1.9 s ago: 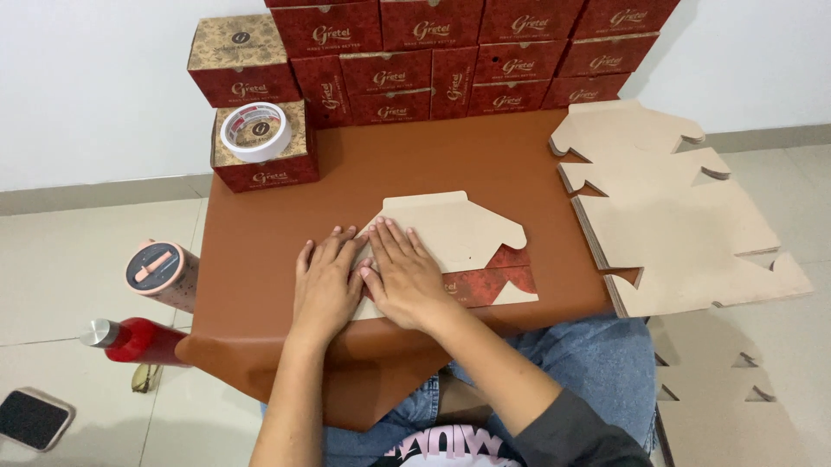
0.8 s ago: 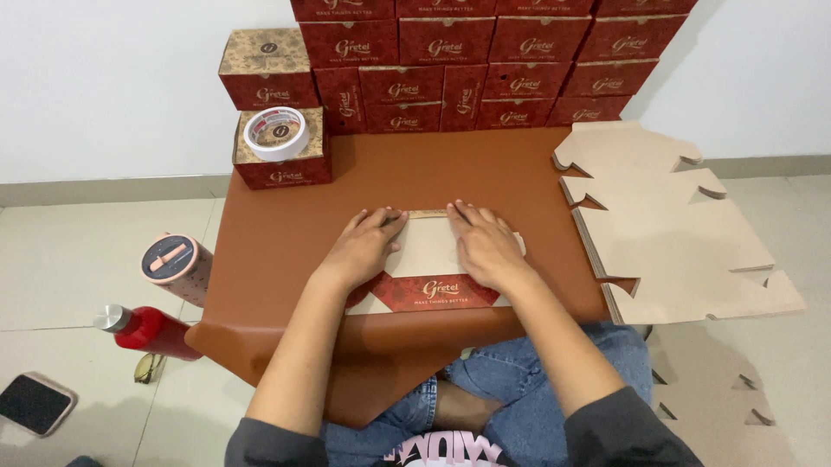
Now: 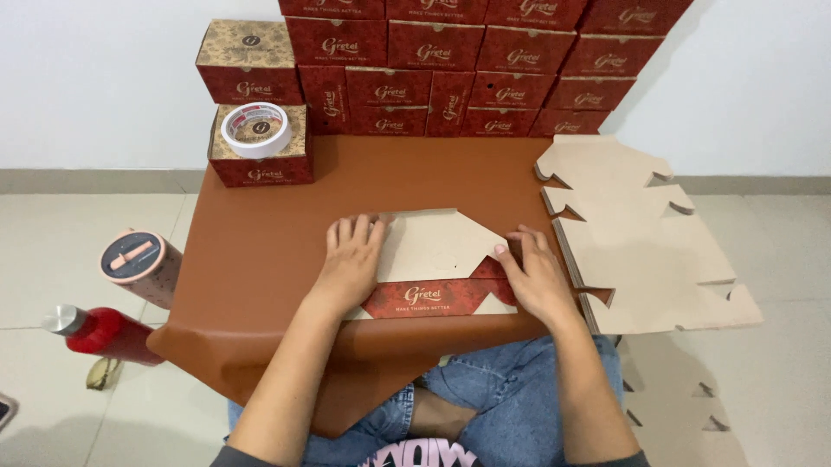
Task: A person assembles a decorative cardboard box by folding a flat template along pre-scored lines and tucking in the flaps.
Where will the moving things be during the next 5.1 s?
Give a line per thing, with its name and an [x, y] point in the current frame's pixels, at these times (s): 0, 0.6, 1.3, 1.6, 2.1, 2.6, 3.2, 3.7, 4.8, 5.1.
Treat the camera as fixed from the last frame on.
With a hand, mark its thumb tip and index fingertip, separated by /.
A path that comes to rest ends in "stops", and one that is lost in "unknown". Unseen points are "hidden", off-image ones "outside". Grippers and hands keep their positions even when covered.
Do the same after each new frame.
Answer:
red and tan cardboard box template: [426, 266] [414, 264] [419, 267] [420, 266] [422, 269] [419, 277] [388, 283] [367, 280] [383, 279] [377, 280]
left hand: [377, 249]/[389, 221] [413, 261]/[396, 217] [392, 260]/[343, 224] [377, 265]/[352, 243] [407, 266]/[388, 225] [393, 227]/[386, 212] [307, 234]/[308, 243] [240, 277]/[236, 284] [274, 363]/[285, 245] [290, 338]/[210, 285]
right hand: [498, 251]/[504, 237] [430, 279]/[442, 241] [434, 303]/[451, 257] [433, 303]/[452, 257] [430, 306]/[451, 256] [420, 339]/[424, 290] [395, 359]/[370, 332] [454, 332]/[406, 310] [524, 318]/[498, 306] [461, 336]/[472, 292]

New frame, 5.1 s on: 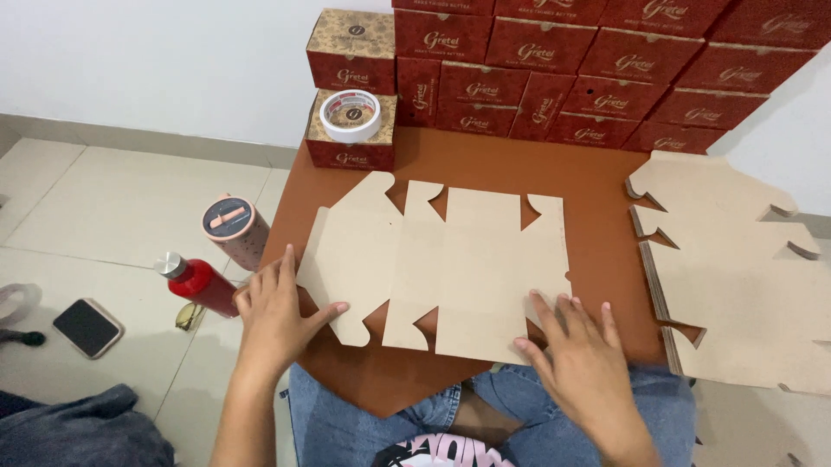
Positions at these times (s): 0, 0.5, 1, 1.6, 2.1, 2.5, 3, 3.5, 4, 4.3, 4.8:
red and tan cardboard box template: [441, 269] [461, 266] [485, 269] [486, 274] [487, 273] [485, 274] [493, 276] [485, 274] [472, 264] [476, 266] [479, 263]
left hand: [352, 309]/[290, 247] [363, 289]/[303, 225] [473, 340]/[459, 281] [438, 257]/[424, 216] [444, 279]/[426, 236] [462, 246]/[451, 208] [480, 302]/[494, 263] [424, 297]/[418, 255] [348, 276]/[318, 263] [450, 326]/[445, 284] [492, 406]/[497, 305]
right hand: [519, 340]/[535, 298] [488, 340]/[497, 296] [490, 339]/[499, 296] [461, 327]/[471, 282] [463, 328]/[472, 284] [462, 330]/[471, 284] [487, 346]/[486, 313] [569, 375]/[543, 323] [598, 369]/[570, 326] [598, 380]/[571, 330] [599, 377]/[587, 332]

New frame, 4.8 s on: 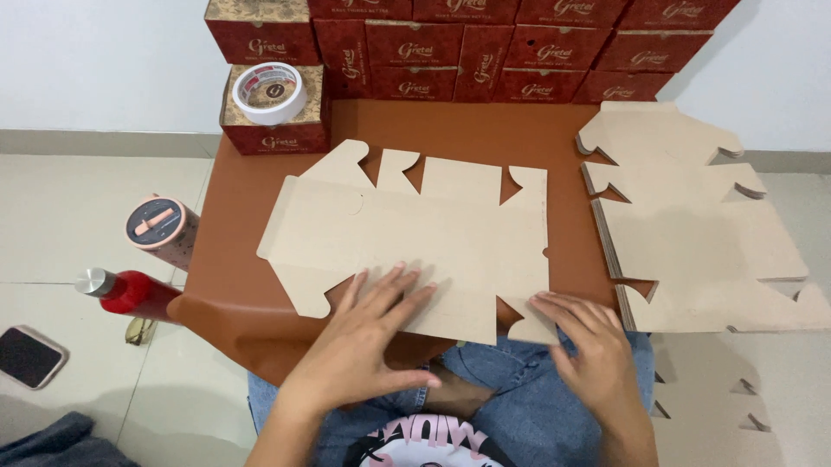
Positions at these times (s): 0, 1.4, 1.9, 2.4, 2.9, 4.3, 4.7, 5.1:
red and tan cardboard box template: [418, 241] [409, 235] [411, 222] [408, 224] [403, 220] [407, 218] [409, 216] [402, 233]
left hand: [439, 389]/[436, 285] [414, 308]/[424, 279] [405, 263]/[420, 255] [386, 306]/[395, 260] [355, 269]/[355, 230] [304, 252]/[309, 241] [277, 243]/[299, 233] [212, 226]/[206, 194]
right hand: [550, 341]/[535, 298] [497, 318]/[502, 287] [501, 294]/[483, 275] [435, 305]/[414, 280] [416, 311]/[403, 280] [352, 303]/[341, 267] [291, 297]/[282, 262] [291, 322]/[279, 297]

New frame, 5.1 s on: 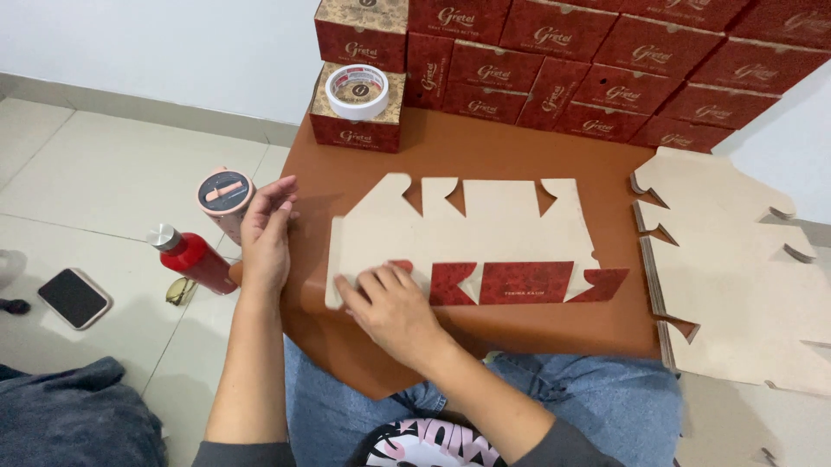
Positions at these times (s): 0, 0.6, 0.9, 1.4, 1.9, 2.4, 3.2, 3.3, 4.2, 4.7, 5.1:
red and tan cardboard box template: [465, 243] [471, 310] [492, 300] [487, 258] [483, 249] [479, 248] [474, 237] [475, 237] [483, 240] [477, 227] [489, 226]
left hand: [288, 206]/[289, 176] [306, 225]/[324, 199] [337, 259]/[374, 220] [372, 320]/[364, 298] [521, 307]/[535, 287] [525, 304]/[537, 281] [510, 272]/[510, 265] [503, 266]/[503, 243] [463, 331]/[478, 264] [441, 252]/[437, 229] [419, 242]/[442, 235]
right hand: [347, 308]/[340, 283] [588, 399]/[574, 402] [632, 339]/[627, 335] [622, 347]/[632, 304] [586, 285]/[594, 260] [546, 311]/[549, 290] [540, 328]/[541, 287] [532, 327]/[536, 287] [494, 315]/[490, 279] [492, 316]/[494, 272] [471, 310]/[469, 264]

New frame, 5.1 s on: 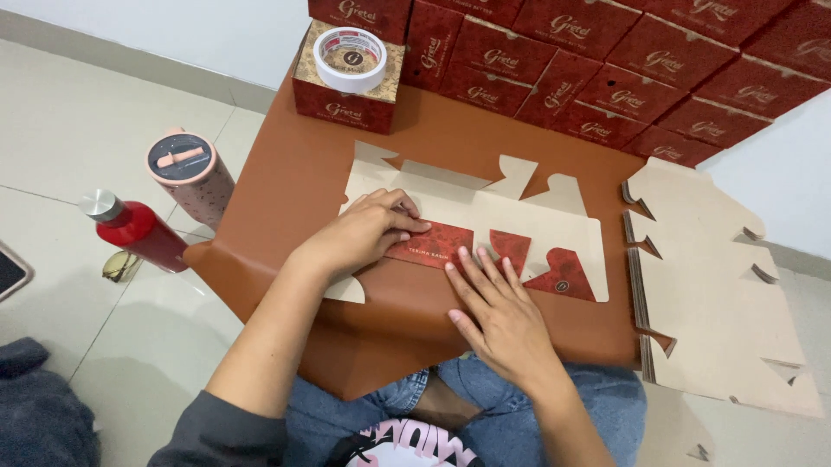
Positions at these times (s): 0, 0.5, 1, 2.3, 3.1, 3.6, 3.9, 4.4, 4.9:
red and tan cardboard box template: [474, 226] [470, 227] [473, 229] [448, 239] [495, 262] [485, 254] [487, 248] [478, 247] [503, 239]
left hand: [399, 237]/[424, 231] [342, 269]/[356, 232] [346, 252]/[337, 239] [335, 275]/[338, 232] [470, 279]/[482, 268] [497, 300]/[489, 301] [502, 297]/[491, 303] [512, 324]/[521, 315] [442, 278]/[453, 271]
right hand: [450, 312]/[451, 265] [398, 301]/[385, 259] [403, 309]/[393, 265] [409, 349]/[401, 301] [500, 407]/[521, 372] [552, 362]/[557, 345] [545, 343]/[549, 325] [602, 311]/[583, 268] [576, 359]/[544, 340]

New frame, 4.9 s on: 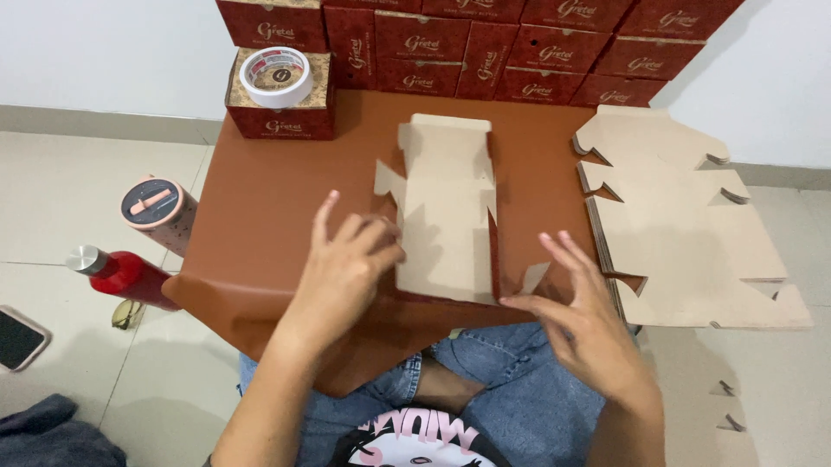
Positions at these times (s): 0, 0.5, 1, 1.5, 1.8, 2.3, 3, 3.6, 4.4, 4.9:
red and tan cardboard box template: [445, 214] [446, 204] [447, 206] [449, 208] [448, 205] [450, 202] [452, 203] [451, 197] [450, 196] [442, 212]
left hand: [390, 264]/[400, 255] [422, 292]/[421, 279] [402, 277]/[400, 273] [407, 273]/[404, 276] [405, 274]/[400, 276] [419, 263]/[425, 247] [421, 257]/[416, 257] [422, 261]/[417, 263] [426, 264]/[420, 265] [424, 295]/[426, 275]
right hand: [544, 317]/[506, 305] [466, 258]/[441, 224] [462, 265]/[457, 263] [463, 268]/[457, 265] [459, 265]/[449, 262] [463, 245]/[445, 245] [512, 236]/[511, 229] [485, 235]/[481, 233] [468, 250]/[452, 246] [509, 250]/[488, 240]

